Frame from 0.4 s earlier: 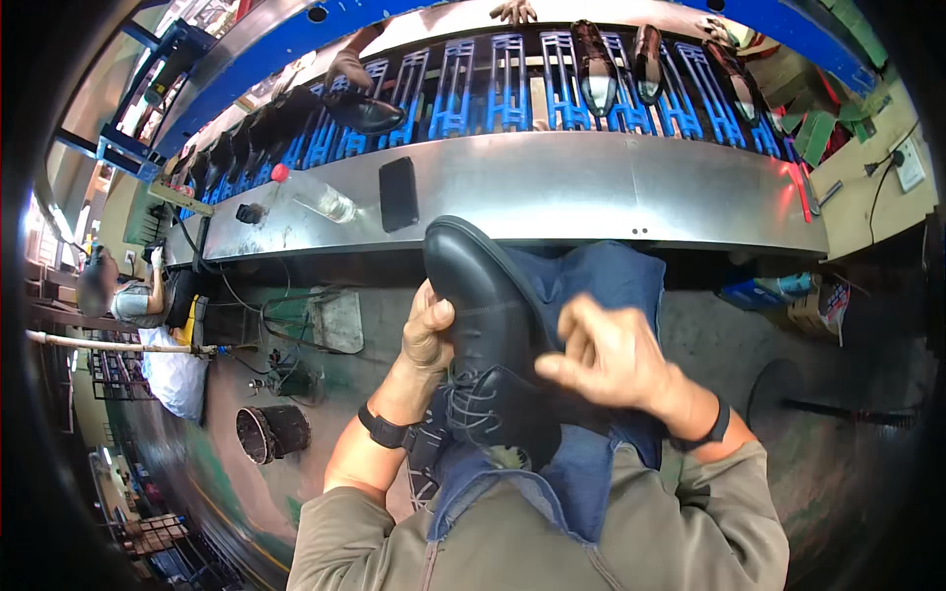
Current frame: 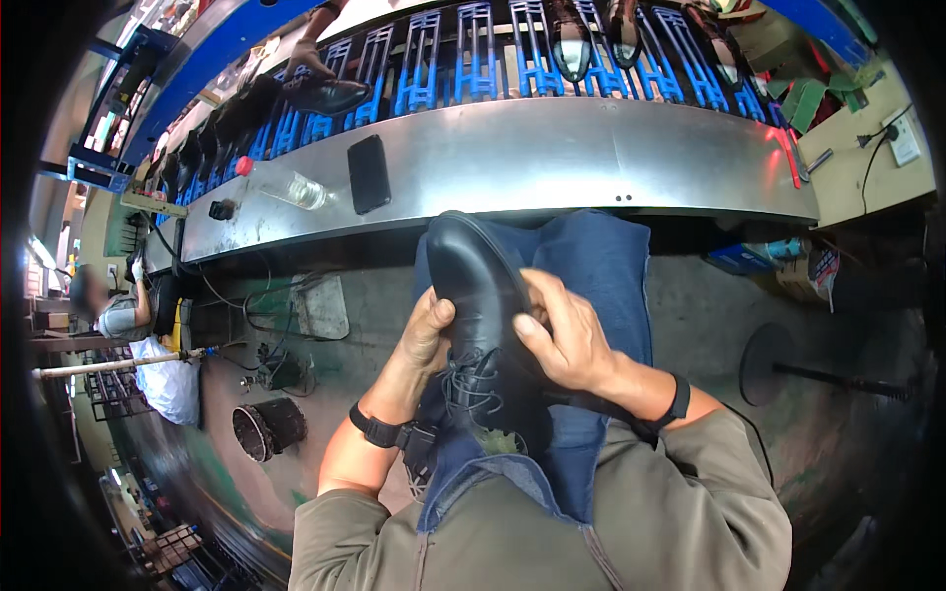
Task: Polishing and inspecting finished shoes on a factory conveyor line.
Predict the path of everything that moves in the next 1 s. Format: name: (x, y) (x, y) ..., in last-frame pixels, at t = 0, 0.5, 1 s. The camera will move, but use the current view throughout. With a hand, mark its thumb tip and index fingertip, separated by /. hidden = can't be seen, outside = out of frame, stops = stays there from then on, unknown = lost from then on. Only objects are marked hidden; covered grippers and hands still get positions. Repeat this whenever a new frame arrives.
black leather lace-up shoe: (485, 332) (502, 312) (505, 298)
left hand: (446, 303)/(482, 276) (428, 237)/(477, 239) (500, 314)/(479, 264)
right hand: (514, 331)/(523, 278) (513, 377)/(481, 370) (497, 265)/(497, 214)

